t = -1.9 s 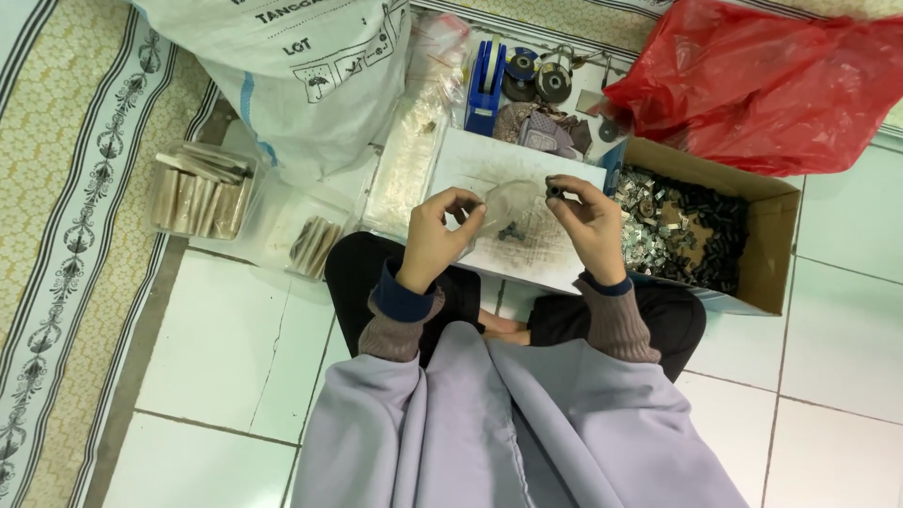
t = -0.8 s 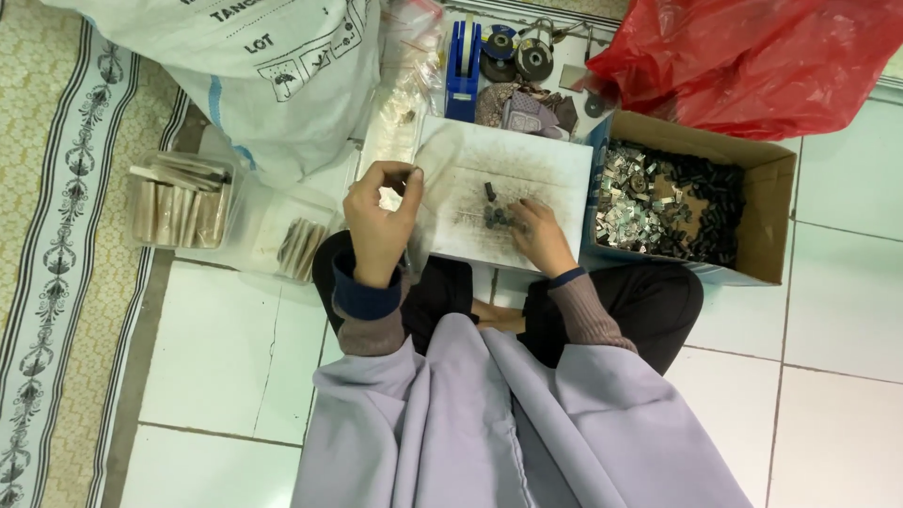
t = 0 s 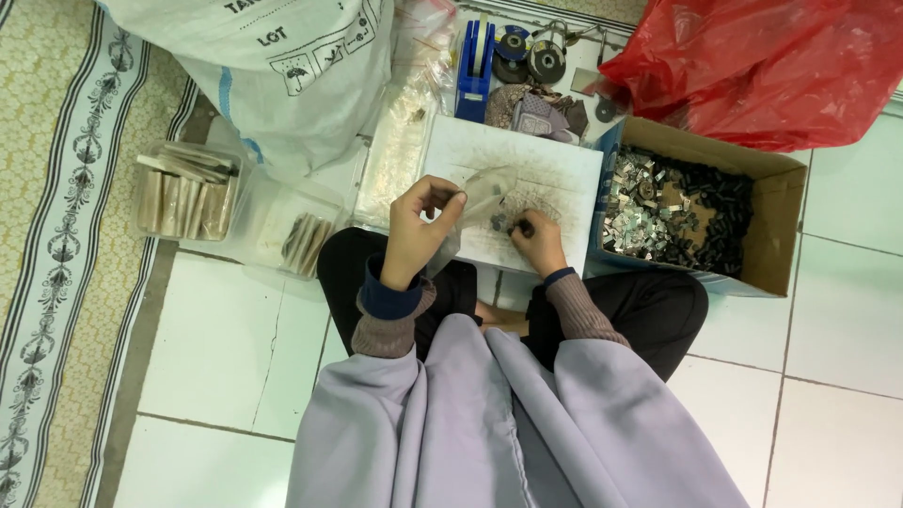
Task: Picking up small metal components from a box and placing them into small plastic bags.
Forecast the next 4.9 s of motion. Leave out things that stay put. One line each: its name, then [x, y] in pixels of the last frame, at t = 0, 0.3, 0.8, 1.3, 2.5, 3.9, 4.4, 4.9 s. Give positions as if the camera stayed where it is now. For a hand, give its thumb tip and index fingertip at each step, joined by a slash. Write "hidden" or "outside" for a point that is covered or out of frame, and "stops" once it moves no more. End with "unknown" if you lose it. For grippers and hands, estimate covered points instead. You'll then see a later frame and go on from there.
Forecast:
small clear plastic bag: [468, 209] [484, 207] [498, 210] [476, 210] [479, 213] [456, 194] [471, 203] [495, 208]
bunch of small dark metal clips: [501, 222] [501, 222] hidden hidden hidden [505, 233] [524, 228] [528, 205]
left hand: [462, 196]/[459, 196] [470, 202]/[467, 202] [475, 202]/[473, 202] [473, 196]/[471, 196] [464, 198]/[462, 199] [433, 184]/[435, 187] [449, 194]/[451, 196] [475, 204]/[472, 205]
right hand: [516, 230]/[515, 223] [517, 227]/[511, 214] [542, 205]/[538, 193] [486, 210]/[476, 206] [504, 228]/[504, 220] [511, 244]/[498, 233] [516, 236]/[514, 229] [530, 209]/[526, 208]

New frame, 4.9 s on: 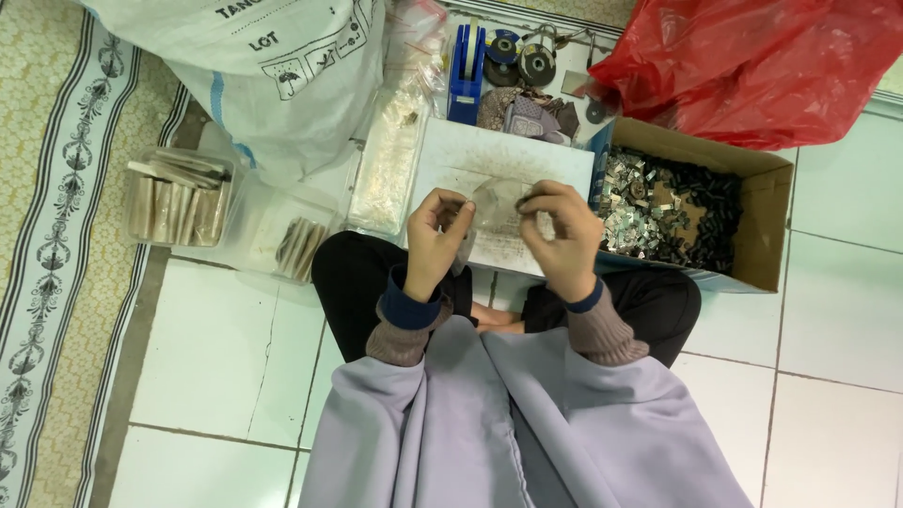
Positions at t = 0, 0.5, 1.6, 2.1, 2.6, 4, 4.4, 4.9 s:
small clear plastic bag: [491, 209] [484, 202] [467, 233] [480, 227] [466, 241] [523, 190] [512, 219] [530, 222]
left hand: [471, 205]/[468, 207] [450, 195]/[452, 197] [464, 206]/[465, 207] [461, 229]/[462, 227] [432, 218]/[434, 218] [481, 192]/[486, 182] [494, 220]/[493, 201] [509, 231]/[505, 216]
right hand: [525, 210]/[521, 208] [532, 178]/[525, 169] [487, 212]/[476, 211] [514, 222]/[494, 163] [482, 235]/[480, 182] [534, 206]/[533, 205] [543, 204]/[539, 220] [570, 201]/[554, 221]

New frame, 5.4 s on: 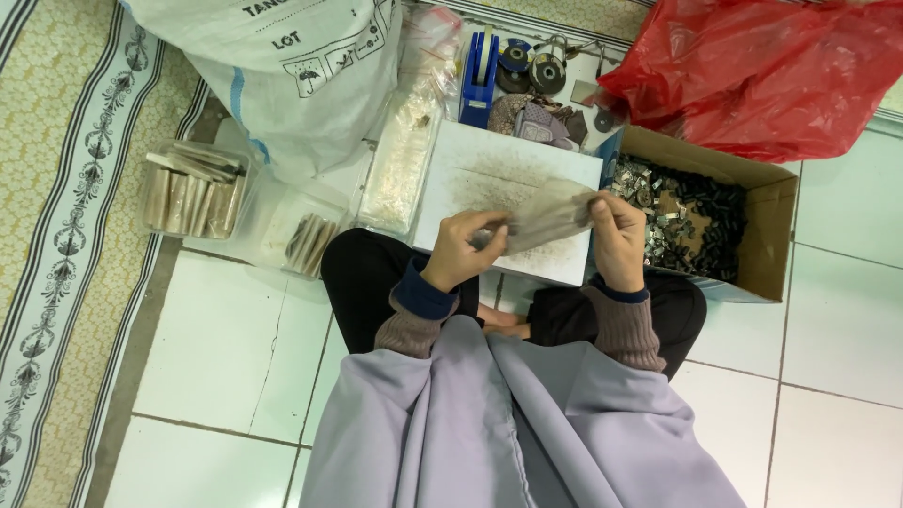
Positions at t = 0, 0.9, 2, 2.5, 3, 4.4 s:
small clear plastic bag: [545, 219] [506, 218] [502, 163] [501, 176] [522, 204] [508, 194]
left hand: [510, 226]/[510, 215] [483, 199]/[486, 191] [482, 204]/[491, 213] [507, 214]/[513, 213] [524, 241]/[523, 207] [544, 218]/[513, 239]
right hand: [599, 200]/[575, 216] [523, 227]/[514, 221] [520, 209]/[519, 212] [534, 217]/[543, 215] [548, 203]/[554, 204] [543, 234]/[537, 219]

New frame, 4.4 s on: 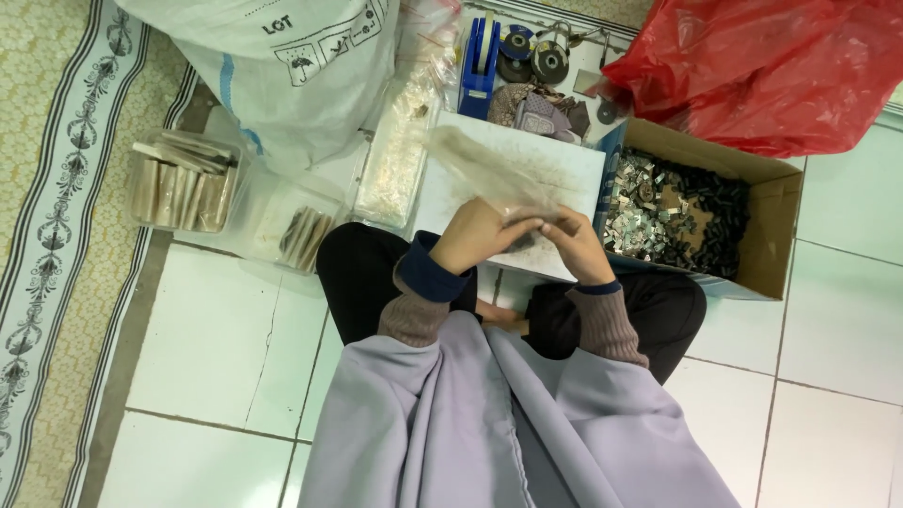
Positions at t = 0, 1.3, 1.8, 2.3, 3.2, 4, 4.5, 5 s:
small clear plastic bag: [505, 188] [541, 197] [549, 197] [531, 215] [543, 220] [532, 211] [515, 191] [515, 201]
left hand: [542, 213]/[510, 233] [509, 210]/[517, 201] [515, 219]/[521, 206] [507, 206]/[511, 194] [513, 207]/[525, 200] [507, 172]/[513, 167] [512, 215]/[512, 203] [510, 243]/[510, 223]
right hand: [541, 228]/[534, 212] [556, 226]/[554, 203] [562, 225]/[555, 209] [572, 213]/[562, 208] [596, 202]/[588, 202] [561, 208]/[553, 204] [536, 219]/[534, 196] [511, 248]/[511, 227]

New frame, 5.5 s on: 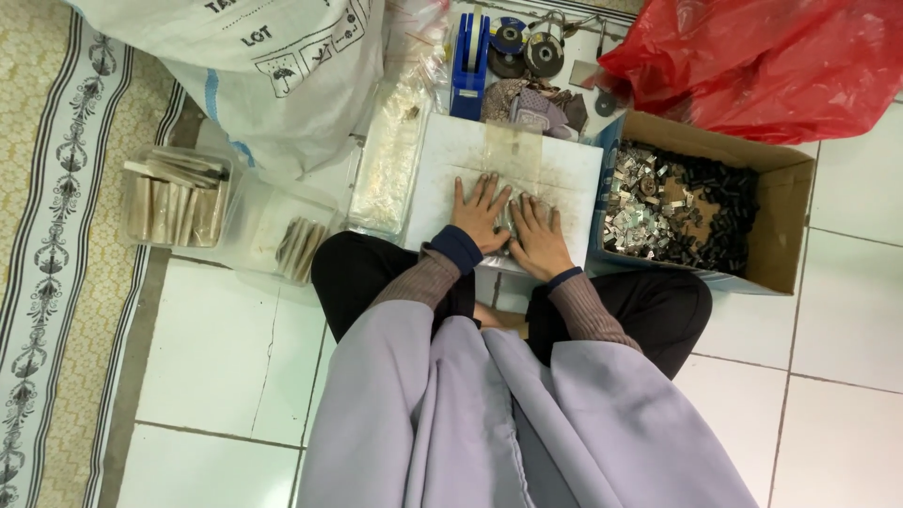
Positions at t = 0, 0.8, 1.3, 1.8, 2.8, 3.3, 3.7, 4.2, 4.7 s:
left hand: [506, 231]/[509, 188] [499, 188]/[500, 147] [488, 127]/[477, 119] [497, 138]/[489, 121] [497, 147]/[495, 129] [497, 140]/[492, 138] [504, 144]/[494, 141] [498, 148]/[493, 142] [486, 153]/[489, 152]
right hand: [512, 240]/[512, 203] [516, 161]/[517, 133] [520, 135]/[538, 119] [536, 138]/[537, 126] [534, 153]/[543, 134] [537, 148]/[540, 137] [541, 150]/[542, 136] [531, 156]/[534, 146] [540, 162]/[534, 160]

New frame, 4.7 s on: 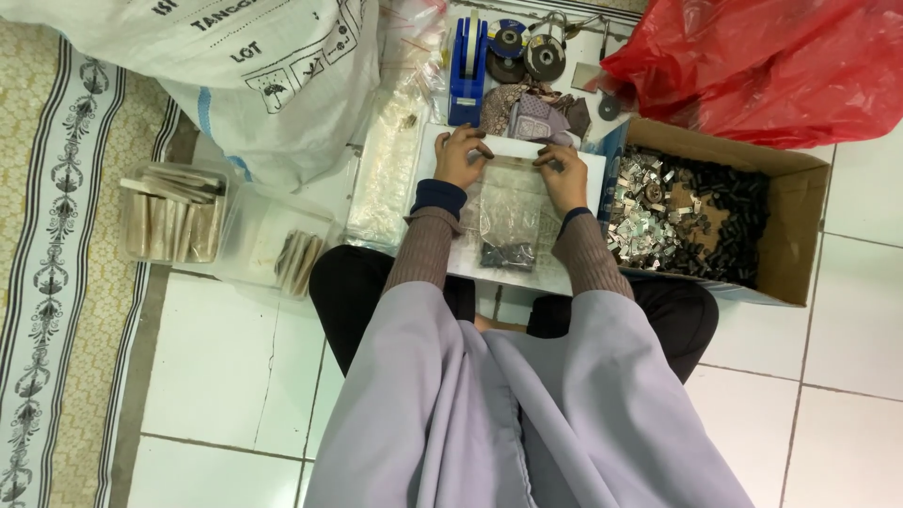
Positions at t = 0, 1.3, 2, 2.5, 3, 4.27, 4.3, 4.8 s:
small clear plastic bag: [511, 214] [508, 223] [507, 228] [505, 230] [507, 232] [505, 241] [504, 242] [518, 215]
left hand: [486, 157]/[489, 157] [493, 182]/[487, 177] [484, 192]/[492, 194] [484, 201]/[487, 178] [482, 204]/[488, 202] [489, 217]/[487, 204] [490, 218]/[486, 205] [501, 216]/[504, 201]
right hand: [541, 166]/[534, 164] [533, 195]/[533, 189] [538, 201]/[532, 199] [525, 209]/[529, 188] [538, 211]/[533, 209] [530, 227]/[529, 215] [530, 226]/[530, 215] [546, 214]/[546, 200]

